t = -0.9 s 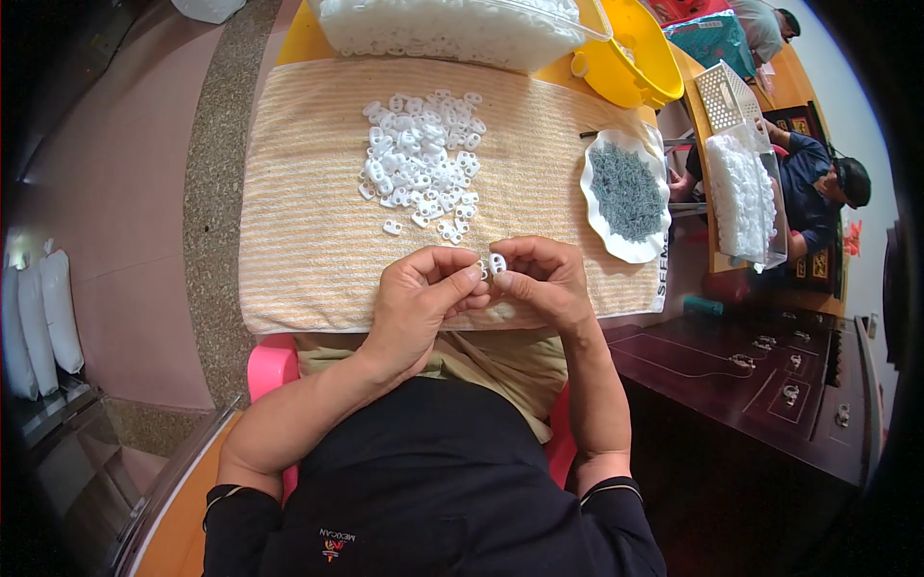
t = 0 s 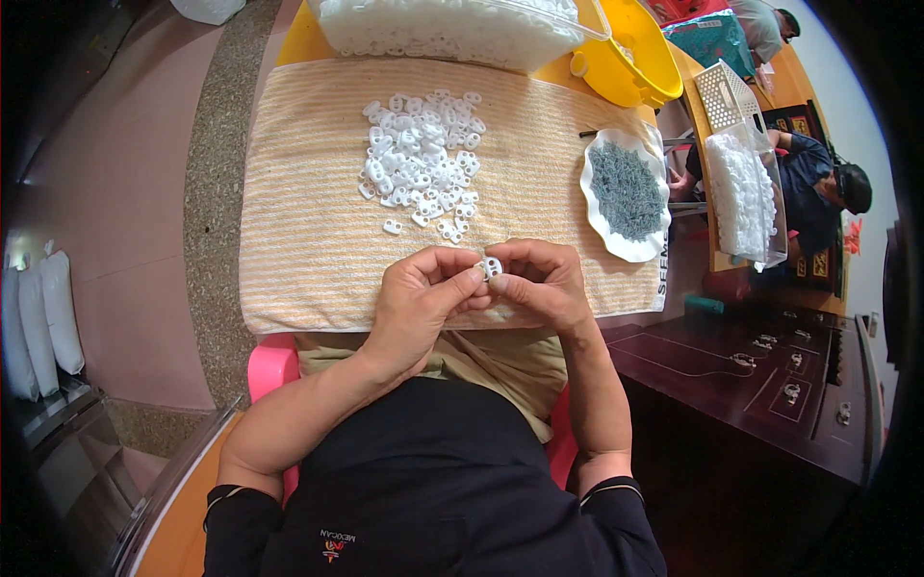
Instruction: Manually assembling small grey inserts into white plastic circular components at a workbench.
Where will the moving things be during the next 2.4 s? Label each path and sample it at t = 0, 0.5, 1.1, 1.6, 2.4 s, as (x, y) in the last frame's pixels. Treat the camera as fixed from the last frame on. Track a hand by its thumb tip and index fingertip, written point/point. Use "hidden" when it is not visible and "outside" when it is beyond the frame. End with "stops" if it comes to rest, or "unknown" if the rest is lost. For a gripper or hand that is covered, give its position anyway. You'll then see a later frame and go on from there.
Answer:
left hand: (476, 273)/(481, 262) (476, 274)/(481, 263) (488, 285)/(478, 281) (484, 278)/(478, 278) (489, 279)/(486, 283)
right hand: (497, 283)/(488, 254) (502, 284)/(489, 255) (504, 299)/(491, 266) (493, 294)/(480, 273) (659, 89)/(659, 84)

